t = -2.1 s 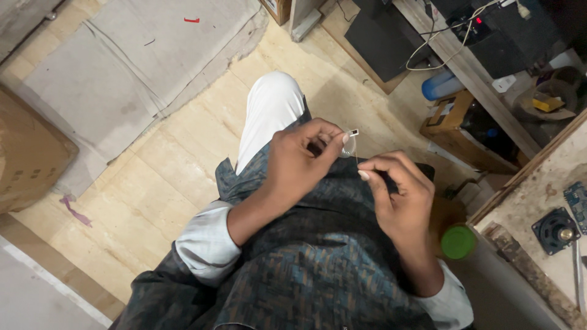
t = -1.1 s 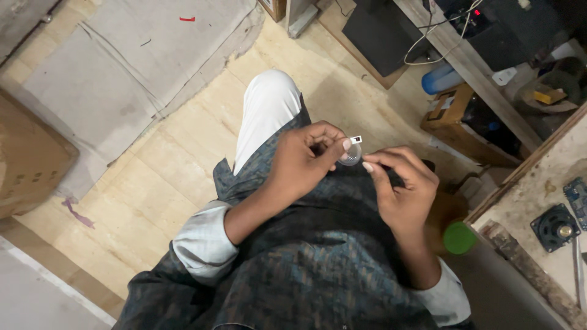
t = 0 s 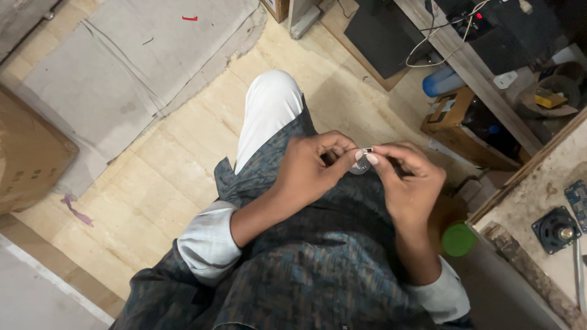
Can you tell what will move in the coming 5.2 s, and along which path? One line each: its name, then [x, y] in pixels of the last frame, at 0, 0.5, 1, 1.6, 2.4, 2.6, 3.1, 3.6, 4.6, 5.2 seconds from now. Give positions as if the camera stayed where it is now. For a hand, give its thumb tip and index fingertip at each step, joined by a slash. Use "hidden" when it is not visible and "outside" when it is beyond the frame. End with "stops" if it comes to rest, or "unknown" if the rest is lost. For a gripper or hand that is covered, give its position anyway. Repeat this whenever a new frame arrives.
clear round ribbed plastic disc: [359, 164] [361, 168] [358, 155] [357, 150] [360, 167] [358, 169] [359, 172] [365, 171] stops
small white tag with black square: [368, 150] [367, 153] [372, 152] [369, 159] [380, 153] [377, 152] [376, 152] [378, 151] [385, 160] [384, 165]
left hand: [355, 153]/[354, 151] [357, 169]/[358, 157] [350, 155]/[352, 148] [345, 142]/[350, 137] [352, 160]/[361, 148] [355, 162]/[364, 151] [353, 164]/[367, 151] [357, 170]/[362, 136] [355, 169]/[363, 156] [364, 166]/[368, 156]
right hand: [374, 155]/[377, 149] [376, 155]/[376, 149] [380, 153]/[380, 147] [374, 159]/[375, 154] [388, 154]/[388, 148] [385, 153]/[385, 147] [386, 152]/[384, 146] [388, 152]/[386, 146] [394, 159]/[394, 156] [391, 162]/[389, 162]

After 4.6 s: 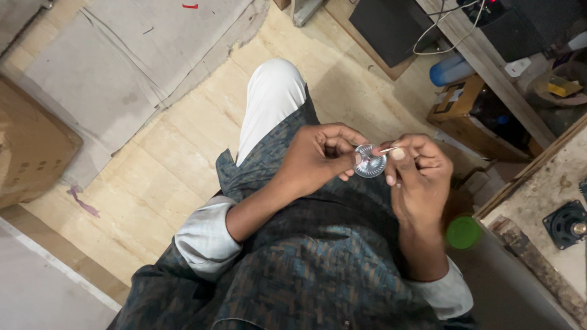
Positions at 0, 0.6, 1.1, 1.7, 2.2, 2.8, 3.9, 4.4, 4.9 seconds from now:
clear round ribbed plastic disc: [370, 160] [368, 165] [372, 161] [370, 158] [375, 157] [372, 147] [377, 162] [380, 163] [372, 178]
small white tag with black square: [389, 149] [387, 155] [388, 152] [391, 148] [401, 147] [409, 151] [397, 147] [409, 148] [422, 152]
left hand: [358, 158]/[366, 145] [366, 155]/[371, 145] [365, 153]/[369, 141] [366, 158]/[373, 147] [365, 157]/[370, 150] [357, 147]/[362, 142] [372, 167]/[376, 157] [371, 172]/[374, 166] [363, 185]/[364, 178]
right hand: [398, 149]/[398, 145] [395, 152]/[393, 152] [397, 148]/[395, 148] [402, 146]/[398, 144] [411, 145]/[405, 143] [416, 152]/[413, 148] [408, 145]/[406, 141] [419, 149]/[415, 145] [432, 151]/[425, 150]

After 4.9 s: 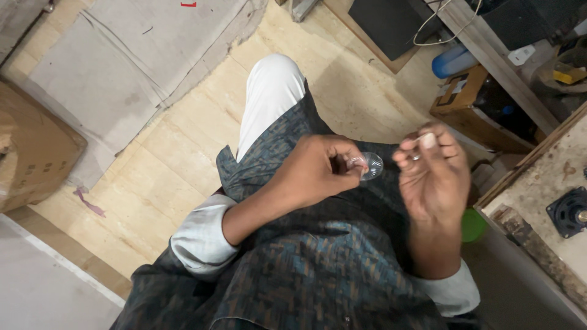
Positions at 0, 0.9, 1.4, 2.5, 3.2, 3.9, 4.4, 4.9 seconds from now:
clear round ribbed plastic disc: [369, 166] [376, 143] outside [576, 213] stops
small white tag with black square: [419, 138] [448, 185] [558, 264] [401, 159] [385, 138] [372, 169] [370, 147] [370, 132]
left hand: [359, 174]/[360, 167] [373, 145]/[371, 146] [577, 217]/[563, 209] [390, 162]/[385, 157] [376, 142]/[368, 137] [363, 168]/[362, 169] [358, 148]/[364, 153] [359, 137]/[363, 139]
right hand: [430, 137]/[422, 136] [462, 182]/[456, 181] [572, 269]/[558, 266] [411, 160]/[410, 153] [387, 154]/[401, 152] [385, 164]/[377, 158] [378, 160]/[383, 151] [376, 157]/[384, 147]

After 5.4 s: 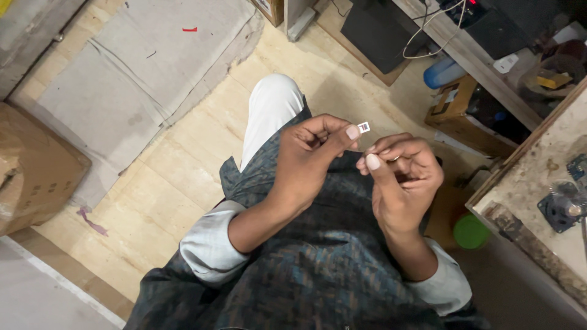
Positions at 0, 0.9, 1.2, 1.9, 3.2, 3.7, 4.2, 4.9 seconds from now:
small white tag with black square: [363, 127] [349, 119] [341, 110] [298, 84] [239, 8] [230, 10] [227, 13] [231, 29]
thin copper wire: [359, 151] [345, 155] [336, 152] hidden hidden hidden hidden hidden
left hand: [354, 131]/[356, 136] [339, 124]/[342, 128] [330, 116]/[333, 122] [288, 92]/[294, 98] [231, 22]/[241, 29] [220, 21]/[233, 30] [219, 26]/[229, 35] [223, 40]/[234, 50]
right hand: [372, 158]/[386, 153] [361, 159]/[368, 147] [354, 157]/[366, 153] [328, 142]/[332, 133] [309, 112]/[318, 104] [313, 123]/[318, 112] [314, 130]/[319, 122] [318, 143]/[323, 137]

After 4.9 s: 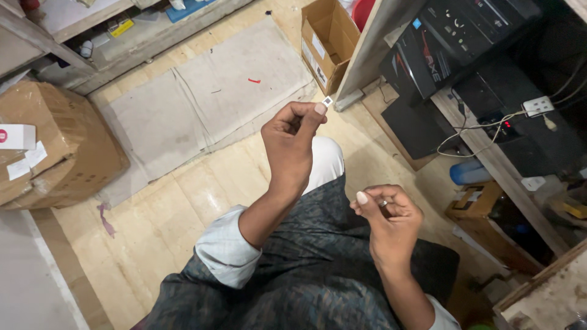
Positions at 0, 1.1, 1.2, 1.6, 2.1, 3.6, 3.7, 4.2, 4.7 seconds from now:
small white tag with black square: [327, 101] [328, 106] [329, 106] [331, 107] [326, 106] [318, 97] [318, 97] [315, 96] [313, 95]
left hand: [320, 107]/[323, 114] [321, 112]/[322, 116] [323, 113]/[323, 117] [324, 112]/[324, 116] [321, 111]/[320, 116] [311, 104]/[313, 108] [311, 104]/[313, 109] [309, 104]/[309, 107] [306, 103]/[307, 107]
right hand: [362, 196]/[366, 193] [370, 207]/[375, 204] [374, 205]/[376, 202] [373, 208]/[371, 203] [388, 208]/[389, 202] [382, 222]/[386, 217] [381, 223]/[389, 221] stops

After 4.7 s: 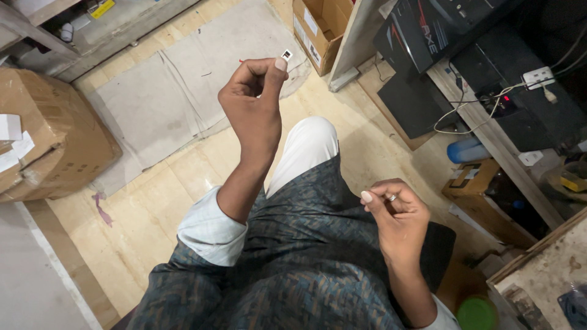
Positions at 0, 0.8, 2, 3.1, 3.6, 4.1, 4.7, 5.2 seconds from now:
small white tag with black square: [287, 55] [284, 57] [273, 51] hidden hidden hidden hidden hidden
left hand: [280, 64]/[282, 69] [278, 63]/[280, 70] [265, 58]/[268, 66] [246, 52]/[249, 66] [243, 50]/[247, 61] [234, 47]/[238, 64] [220, 44]/[226, 62] [214, 41]/[211, 67]
right hand: [366, 194]/[372, 192] [375, 196]/[377, 191] [382, 211]/[388, 207] [377, 216]/[387, 214] [378, 216]/[381, 209] stops

